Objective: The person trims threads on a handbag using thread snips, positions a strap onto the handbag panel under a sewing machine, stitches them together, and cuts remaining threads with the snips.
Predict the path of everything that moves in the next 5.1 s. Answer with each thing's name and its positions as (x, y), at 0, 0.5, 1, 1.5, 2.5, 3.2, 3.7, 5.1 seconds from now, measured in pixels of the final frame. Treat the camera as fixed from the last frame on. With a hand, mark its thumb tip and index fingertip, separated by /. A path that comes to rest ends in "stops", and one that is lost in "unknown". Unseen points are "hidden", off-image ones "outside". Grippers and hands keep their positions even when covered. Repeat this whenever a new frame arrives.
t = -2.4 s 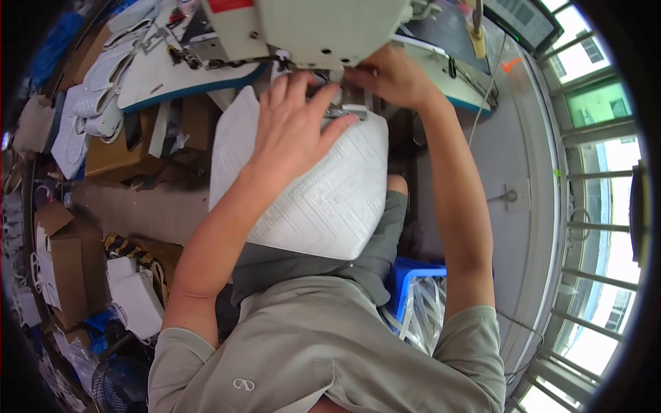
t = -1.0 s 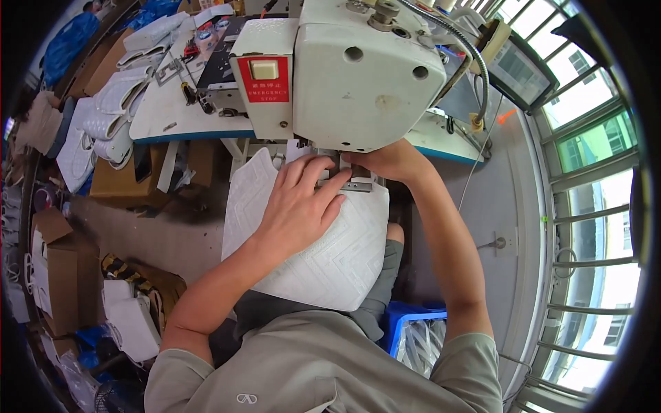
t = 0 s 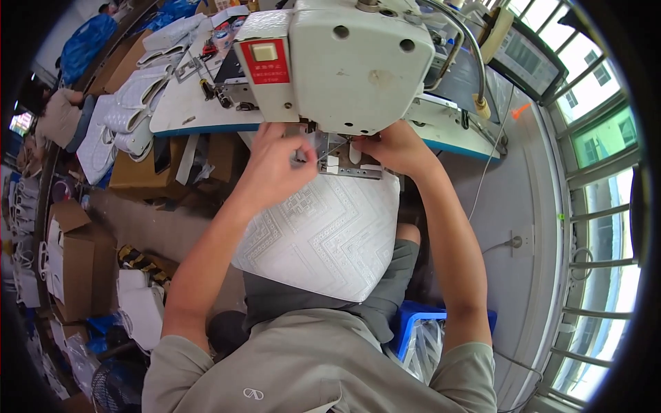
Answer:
left hand: (313, 164)/(311, 146) (357, 197)/(352, 161) (359, 192)/(356, 153) (359, 194)/(352, 156) (354, 189)/(341, 155) (340, 183)/(331, 147) (336, 184)/(330, 143) (236, 249)/(243, 230)
right hand: (359, 144)/(355, 134) (357, 142)/(352, 131) (355, 143)/(347, 124) (370, 155)/(361, 139) (368, 153)/(374, 143) (360, 144)/(361, 135) (369, 136)/(370, 131) (432, 109)/(438, 67)

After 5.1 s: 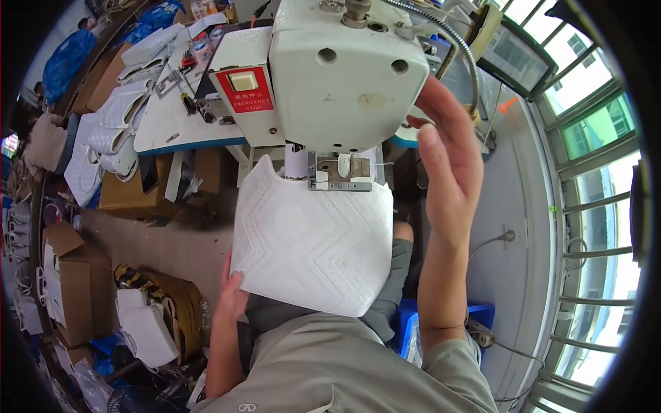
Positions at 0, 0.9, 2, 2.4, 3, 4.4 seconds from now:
white embossed handbag: (312, 244) (308, 243) (332, 271) (326, 269) (315, 266) (315, 266)
long white bag strap: hidden (408, 73) (445, 160) (451, 158) (399, 274) (402, 234)
left hand: (232, 268)/(236, 246) (247, 288)/(232, 258) (286, 315)/(264, 279) (285, 317)/(261, 275) (345, 347)/(365, 321) (331, 262)/(334, 275)
right hand: (425, 130)/(429, 81) (414, 123)/(399, 134) (500, 135)/(479, 126) (504, 129)/(478, 108) (398, 356)/(392, 341) (401, 246)/(403, 210)

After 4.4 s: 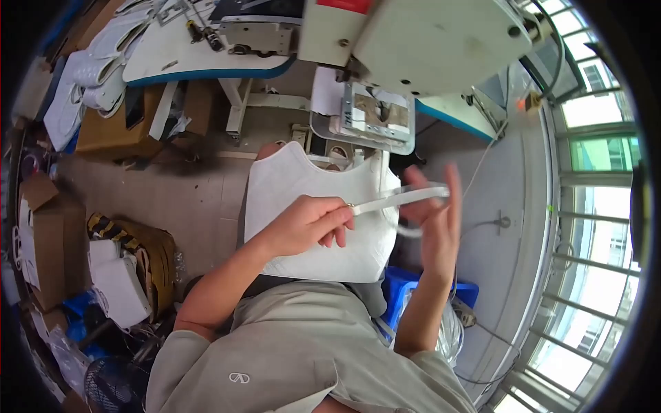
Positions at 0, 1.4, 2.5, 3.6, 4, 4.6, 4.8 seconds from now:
long white bag strap: (434, 196) (431, 189) (445, 223) (432, 219) (443, 211) (460, 203) (458, 194)
small white leather tab: hidden (289, 164) (339, 199) (340, 203) (366, 223) (379, 203) (384, 210)
left hand: (351, 216)/(350, 232) (260, 158)/(256, 148) (338, 204)/(343, 194) (336, 223)/(328, 215) (351, 228)/(356, 201) (372, 215)/(369, 229) (375, 221)/(372, 237)
right hand: (433, 208)/(435, 171) (358, 196)/(354, 185) (360, 212)/(363, 195) (356, 205)/(356, 196) (371, 216)/(370, 206) (395, 207)/(393, 187) (409, 206)/(402, 194)

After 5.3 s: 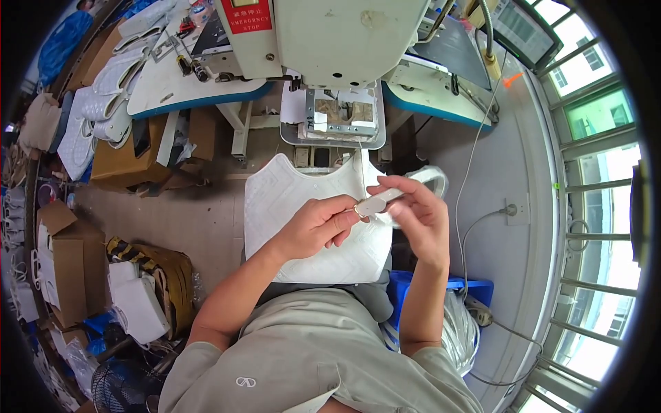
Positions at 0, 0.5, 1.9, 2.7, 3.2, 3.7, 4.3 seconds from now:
white embossed handbag: (318, 225) (320, 216) (331, 234) (323, 208) (332, 212) (332, 214) (326, 215)
long white bag strap: (438, 176) (439, 168) (451, 100) (448, 91) (466, 135) (395, 64) (451, 86)
small white leather tab: (371, 206) (388, 115) (345, 109) stops
left hand: (357, 220)/(363, 226) (318, 176)/(310, 152) (343, 167)/(344, 138) (354, 171)/(331, 138) (356, 173)/(332, 130) (354, 172)/(328, 143) (354, 172)/(326, 145)
right hand: (385, 202)/(380, 184) (424, 97)/(419, 91) (365, 89)/(355, 75) (362, 93)/(351, 81) (431, 38)/(429, 15) (479, 45)/(437, 32) (365, 87)/(360, 75)

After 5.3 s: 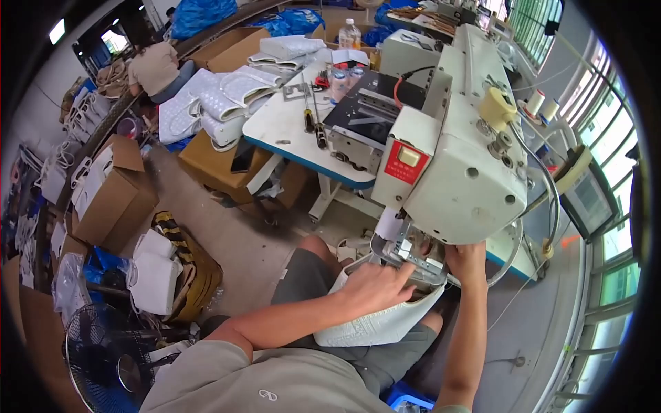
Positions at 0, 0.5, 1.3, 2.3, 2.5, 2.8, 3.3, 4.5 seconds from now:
white embossed handbag: (372, 315) (375, 314) (387, 335) (387, 307) (386, 308) (387, 308) (386, 307) (393, 313)
left hand: (408, 287)/(402, 267) (408, 285)/(400, 271) (362, 284)/(372, 267) (382, 241)/(360, 244) (380, 241)/(360, 245) (381, 238)/(363, 245) (381, 237)/(363, 243) (407, 276)/(416, 250)
right hand: (450, 240)/(445, 226) (460, 247)/(463, 240) (419, 311)/(429, 313) (441, 280)/(454, 279) (441, 281)/(453, 280) (441, 280)/(448, 285) (442, 278)/(448, 282) (452, 233)/(459, 221)

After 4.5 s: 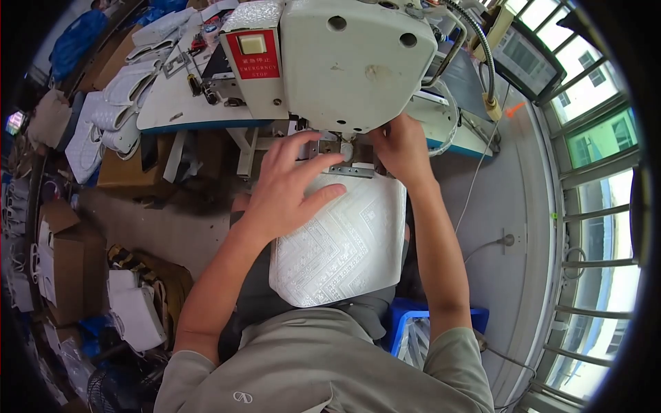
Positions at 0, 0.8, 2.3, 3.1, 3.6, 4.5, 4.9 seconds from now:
white embossed handbag: (339, 235) (336, 238) (331, 225) (329, 225) (326, 233) (313, 229) (311, 228)
long white bag strap: (454, 116) (451, 120) (464, 124) (467, 127) (458, 114) hidden hidden
left hand: (336, 189)/(334, 156) (336, 180)/(339, 157) (332, 185)/(329, 152) (339, 184)/(340, 150) (337, 185)/(332, 154) (327, 179)/(322, 157) (318, 182)/(316, 150)
right hand: (373, 126)/(376, 111) (364, 150)/(355, 145) (355, 140)/(344, 120) (350, 141)/(337, 120) (360, 148)/(362, 140) (357, 144)/(361, 129) (350, 138)/(356, 128)

